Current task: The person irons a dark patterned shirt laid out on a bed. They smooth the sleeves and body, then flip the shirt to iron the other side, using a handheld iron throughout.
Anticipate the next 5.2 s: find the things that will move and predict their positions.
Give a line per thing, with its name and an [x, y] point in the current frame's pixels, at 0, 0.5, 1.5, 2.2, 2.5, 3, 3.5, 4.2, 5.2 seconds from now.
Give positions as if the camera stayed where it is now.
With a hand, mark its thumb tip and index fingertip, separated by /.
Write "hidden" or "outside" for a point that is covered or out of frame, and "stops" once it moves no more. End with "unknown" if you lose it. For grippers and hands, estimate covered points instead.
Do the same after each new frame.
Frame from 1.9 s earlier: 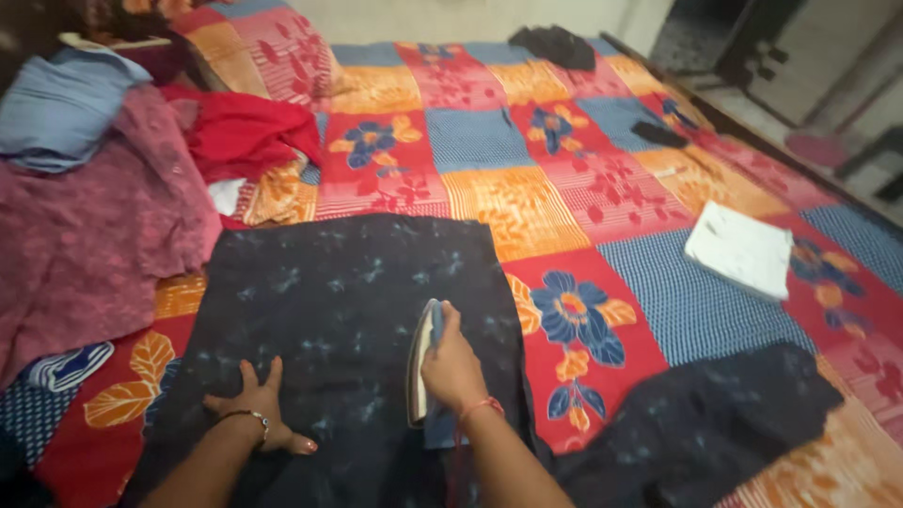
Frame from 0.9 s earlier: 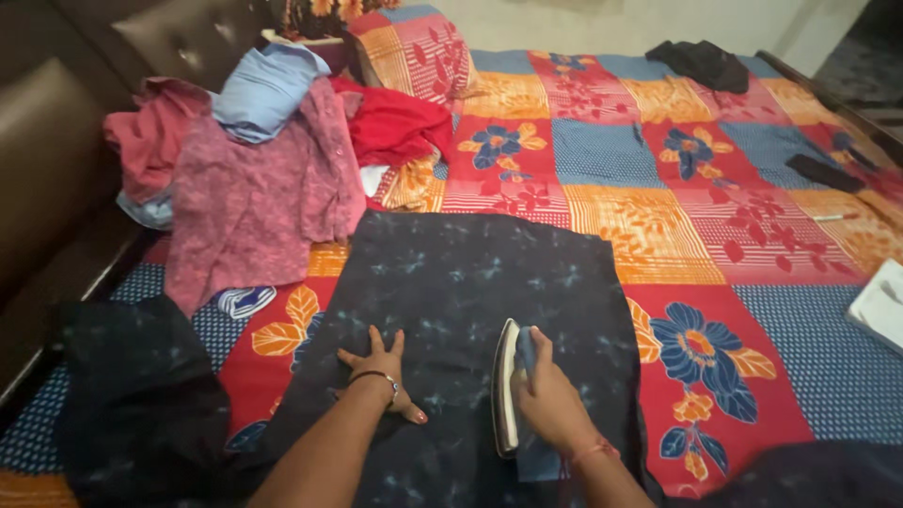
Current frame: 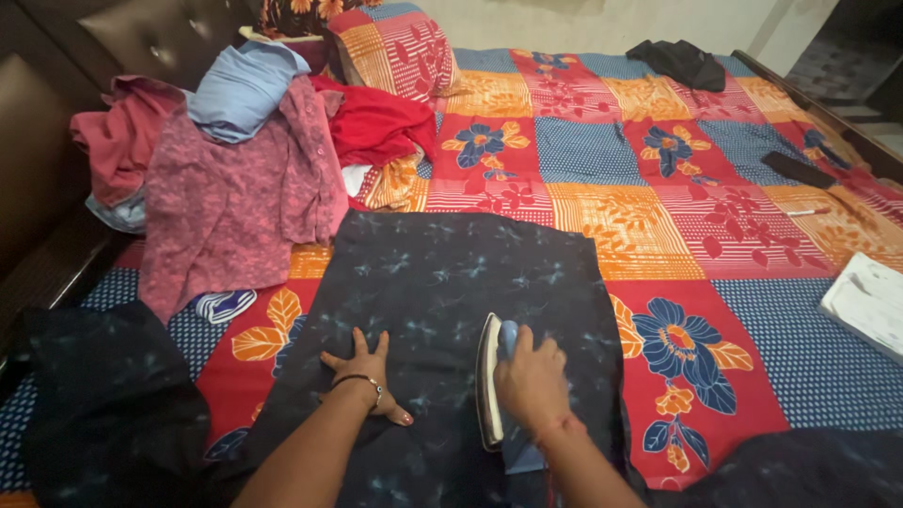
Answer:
blue and white clothes iron: [505, 388] [513, 356] [415, 353] [378, 291] [379, 277] [377, 264] [382, 256] [384, 259] [376, 253]
left hand: [413, 425]/[383, 330] [409, 422]/[381, 326] [261, 442]/[328, 349] [294, 378]/[325, 344] [309, 366]/[327, 335] [300, 371]/[327, 338] [296, 370]/[328, 337] stops
right hand: [505, 361]/[526, 321] [518, 338]/[536, 303] [421, 332]/[430, 291] [389, 277]/[400, 252] [387, 268]/[397, 242] [385, 251]/[390, 218] [387, 238]/[398, 215] [388, 244]/[399, 211] [386, 230]/[394, 207]

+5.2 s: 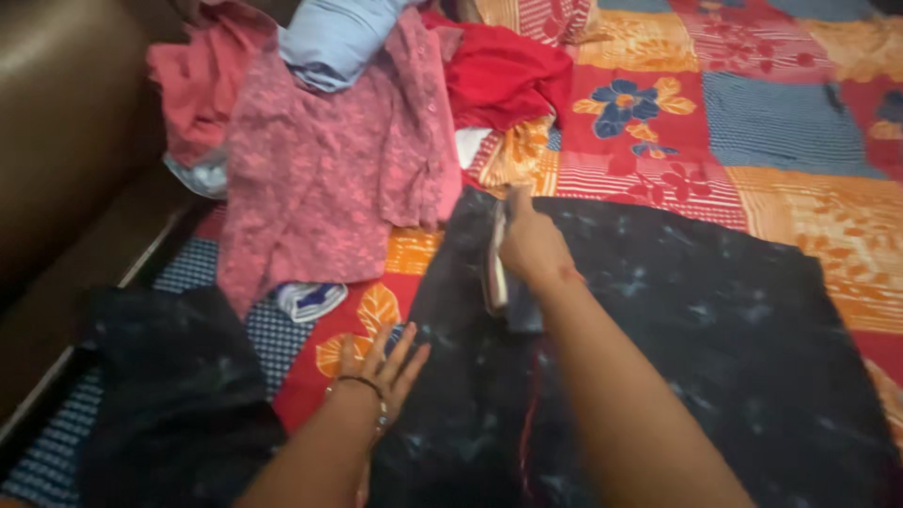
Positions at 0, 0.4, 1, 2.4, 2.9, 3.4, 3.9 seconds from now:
blue and white clothes iron: [509, 264] [554, 265] [595, 270] [695, 294] [710, 303] [759, 323] [767, 332]
right hand: [514, 226]/[526, 195] [545, 220]/[565, 196] [590, 239]/[603, 199] [693, 269]/[721, 236] [712, 258]/[741, 227] [760, 269]/[796, 239] [771, 310]/[785, 283]

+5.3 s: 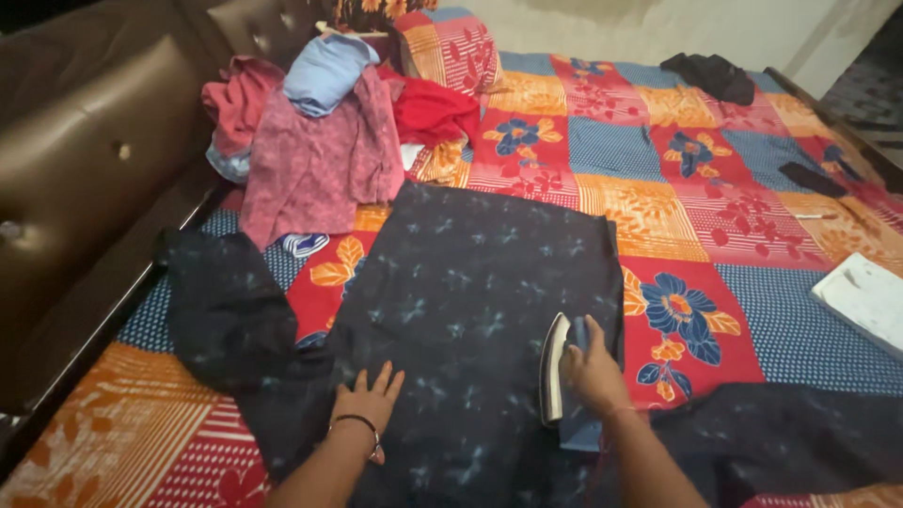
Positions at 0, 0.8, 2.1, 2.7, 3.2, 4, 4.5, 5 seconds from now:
blue and white clothes iron: [569, 378] [573, 407] [608, 463] [594, 499] [587, 500] [577, 489] [576, 500] [581, 498]
left hand: [373, 470]/[400, 371] [381, 392]/[389, 362] outside outside/[490, 447] outside/[474, 418] outside/[469, 409] stops
right hand: [571, 348]/[592, 317] [580, 386]/[595, 349] [606, 449]/[620, 399] [597, 467]/[614, 410] [589, 465]/[605, 410] [580, 464]/[599, 411] [581, 470]/[598, 415] [587, 475]/[603, 420]

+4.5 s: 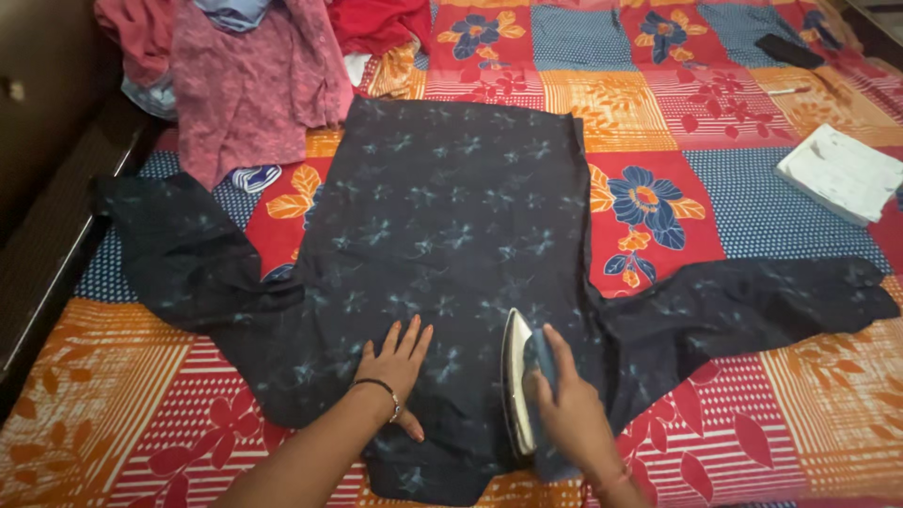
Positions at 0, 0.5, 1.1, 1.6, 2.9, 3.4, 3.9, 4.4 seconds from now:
blue and white clothes iron: [533, 391] [538, 389] [543, 368] [538, 359] [537, 383] [515, 387] [514, 391] [529, 395]
left hand: [415, 448]/[428, 326] [419, 443]/[428, 326] [422, 443]/[430, 327] [419, 442]/[431, 328] [421, 435]/[429, 321] [401, 461]/[406, 345] [340, 440]/[323, 331] [314, 435]/[296, 323]
right hand: [537, 365]/[552, 314] [542, 369]/[557, 319] [548, 351]/[565, 304] [541, 347]/[561, 303] [538, 356]/[555, 307] [512, 373]/[521, 329] [513, 393]/[516, 369] [543, 389]/[539, 372]

